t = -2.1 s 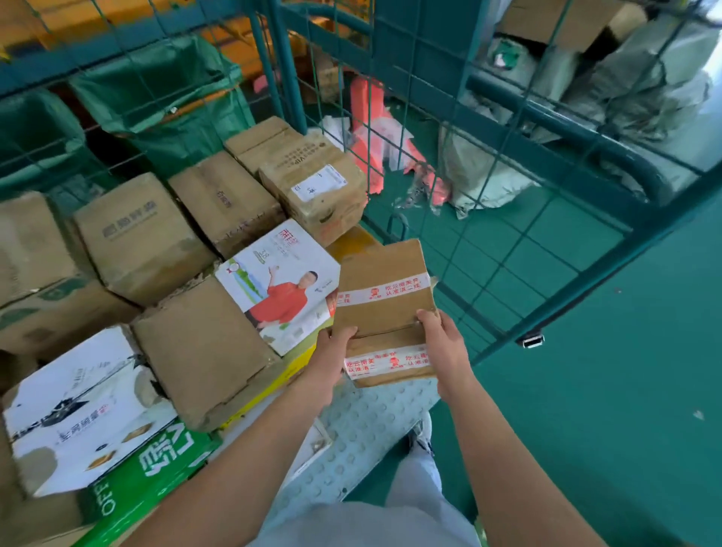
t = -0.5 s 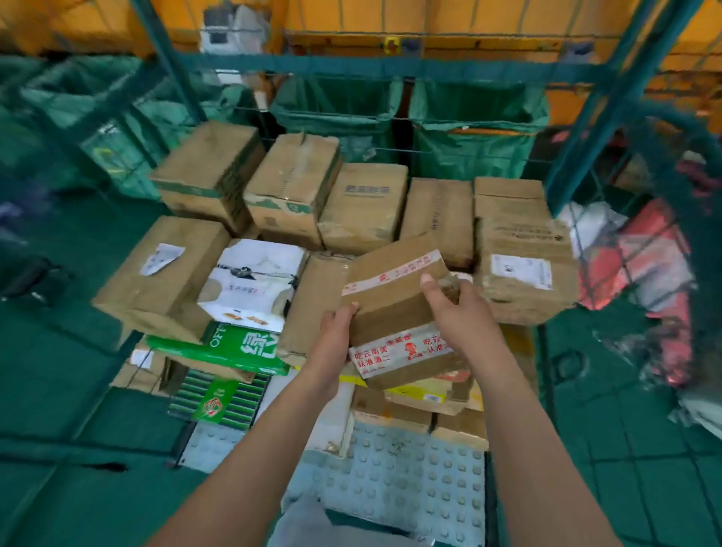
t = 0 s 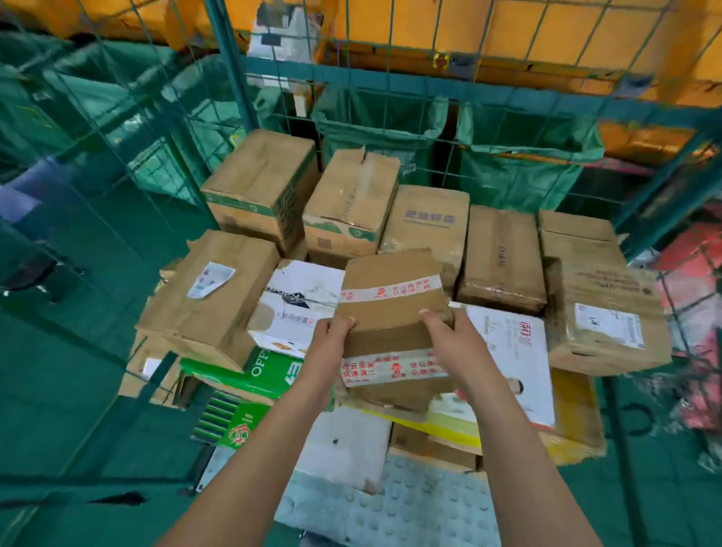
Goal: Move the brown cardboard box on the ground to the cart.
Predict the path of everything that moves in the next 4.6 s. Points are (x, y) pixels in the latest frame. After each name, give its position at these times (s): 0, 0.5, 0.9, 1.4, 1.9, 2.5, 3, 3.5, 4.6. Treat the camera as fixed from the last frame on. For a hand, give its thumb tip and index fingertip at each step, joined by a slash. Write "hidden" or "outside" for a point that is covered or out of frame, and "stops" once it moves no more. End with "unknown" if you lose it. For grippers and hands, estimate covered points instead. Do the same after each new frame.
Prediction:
brown cardboard box with red-and-white tape: (391, 321) (340, 292) (313, 288) (316, 252) (315, 254) (318, 257) (318, 257) (318, 257) hidden
left hand: (349, 317)/(348, 325) (291, 281)/(295, 283) (264, 277)/(268, 280) (285, 282)/(285, 272) (274, 270)/(271, 251) (269, 336)/(260, 324) (246, 503)/(233, 483) outside outside
right hand: (421, 302)/(433, 306) (353, 293)/(368, 294) (320, 288)/(335, 291) (339, 260)/(366, 237) (335, 276)/(358, 252) (322, 328)/(352, 304) (293, 462)/(306, 434) outside outside

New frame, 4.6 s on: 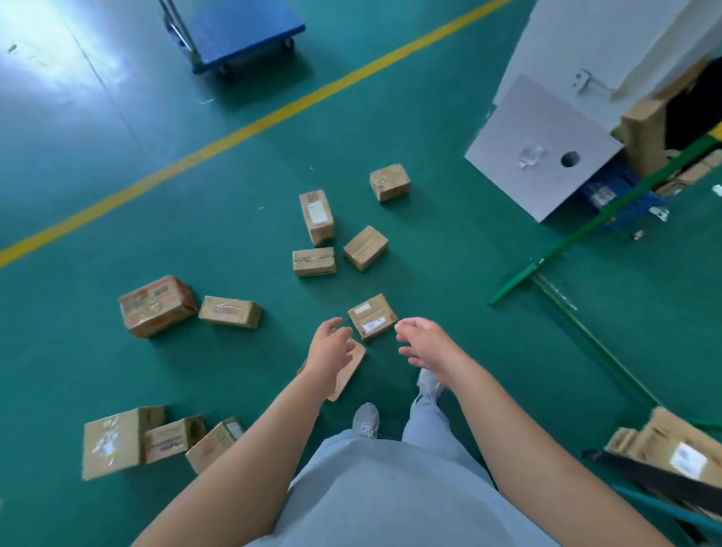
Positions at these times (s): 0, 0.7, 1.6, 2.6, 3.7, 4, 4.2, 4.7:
brown cardboard box with red stripe and lettering: (345, 368) (345, 368) (345, 368) (334, 365) (290, 437) (295, 505) outside outside
left hand: (347, 335)/(343, 323) (349, 285)/(341, 285) (324, 376)/(321, 378) (320, 388)/(318, 391) (279, 508)/(286, 515) outside outside outside
right hand: (398, 326)/(395, 327) (403, 254)/(400, 260) (363, 332)/(367, 336) (351, 346)/(357, 343) (280, 386)/(292, 385) (268, 446)/(277, 440) (285, 528)/(292, 521) outside

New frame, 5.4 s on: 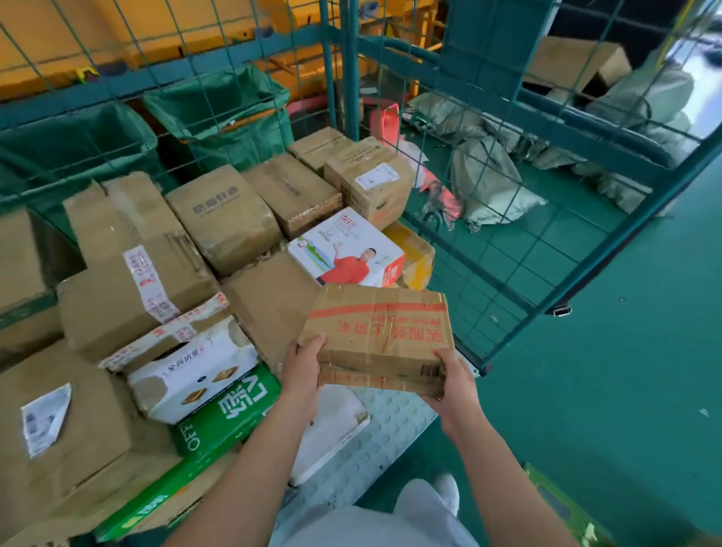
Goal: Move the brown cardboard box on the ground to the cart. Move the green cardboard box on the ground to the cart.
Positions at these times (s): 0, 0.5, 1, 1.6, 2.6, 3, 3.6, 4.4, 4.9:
brown cardboard box with red stripe and lettering: (378, 336) (348, 258) (302, 258) (268, 257) (272, 264) stops
left hand: (323, 337)/(317, 331) (303, 276)/(296, 285) (270, 294)/(258, 311) (244, 297)/(223, 304) (319, 302)/(311, 302) (356, 317)/(359, 313) (453, 383)/(458, 382) outside outside
right hand: (434, 350)/(436, 352) (398, 253)/(396, 257) (341, 234)/(347, 248) (310, 249)/(312, 248) (361, 279)/(358, 287) (405, 306)/(402, 310) (535, 427)/(523, 433) outside outside

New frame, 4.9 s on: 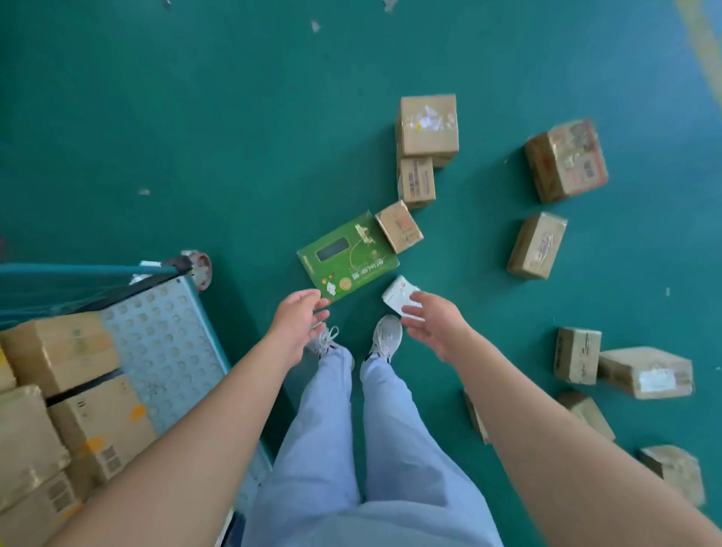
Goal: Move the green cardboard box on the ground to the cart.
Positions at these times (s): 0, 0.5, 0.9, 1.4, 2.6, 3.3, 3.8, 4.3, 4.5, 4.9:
green camellia oil box with rope handle: (347, 256) (347, 256) (347, 256) (343, 259) (231, 321) (9, 476) outside outside outside outside
left hand: (316, 297)/(321, 296) (316, 287)/(317, 287) (322, 285)/(318, 285) (325, 282)/(321, 286) (144, 375)/(141, 383) outside outside outside outside outside
right hand: (415, 299)/(409, 301) (370, 282)/(369, 284) (381, 261)/(385, 254) (374, 258)/(393, 255) (286, 285)/(301, 293) outside/(41, 425) outside outside outside outside

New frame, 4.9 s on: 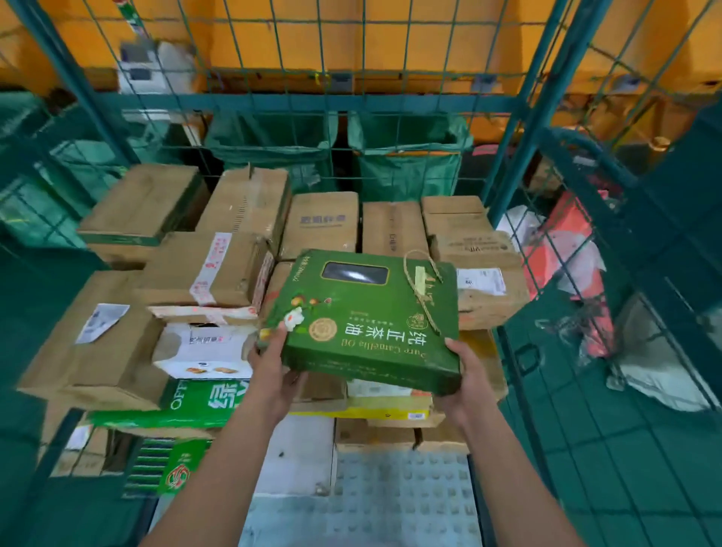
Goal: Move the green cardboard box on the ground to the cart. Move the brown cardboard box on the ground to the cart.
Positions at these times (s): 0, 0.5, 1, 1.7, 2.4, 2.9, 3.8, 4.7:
green camellia oil box with rope handle: (367, 319) (356, 301) (363, 230) (324, 232) (327, 233) (327, 233) (327, 233) hidden
left hand: (286, 326)/(272, 337) (304, 308)/(299, 316) (340, 260)/(345, 280) (295, 253)/(273, 248) (310, 293)/(307, 292) (355, 333)/(362, 338) outside unknown
right hand: (441, 343)/(430, 344) (426, 312)/(416, 311) (368, 261)/(377, 267) (347, 249)/(362, 247) (348, 300)/(350, 289) (377, 340)/(372, 337) outside unknown

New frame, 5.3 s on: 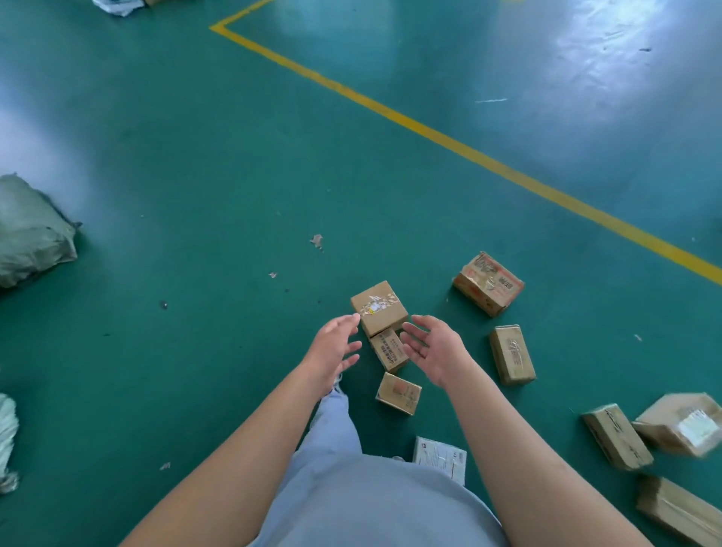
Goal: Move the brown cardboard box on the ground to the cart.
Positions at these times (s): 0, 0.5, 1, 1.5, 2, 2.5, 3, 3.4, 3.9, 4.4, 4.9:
brown cardboard box with torn label and green print: (379, 308) (379, 308) (379, 308) (378, 307) (372, 292) (350, 260) (316, 271) (257, 341) (195, 522) outside outside
left hand: (357, 316)/(359, 320) (344, 238)/(346, 245) (353, 269)/(351, 276) (365, 311)/(359, 318) (364, 297)/(351, 302) (330, 256)/(326, 263) (289, 268)/(285, 270) (223, 365)/(202, 358) outside outside outside
right hand: (416, 321)/(409, 322) (387, 260)/(384, 262) (391, 285)/(387, 291) (394, 309)/(401, 305) (386, 289)/(394, 286) (361, 247)/(370, 240) (330, 246)/(339, 226) (268, 307)/(263, 272) (184, 523)/(140, 473) outside outside

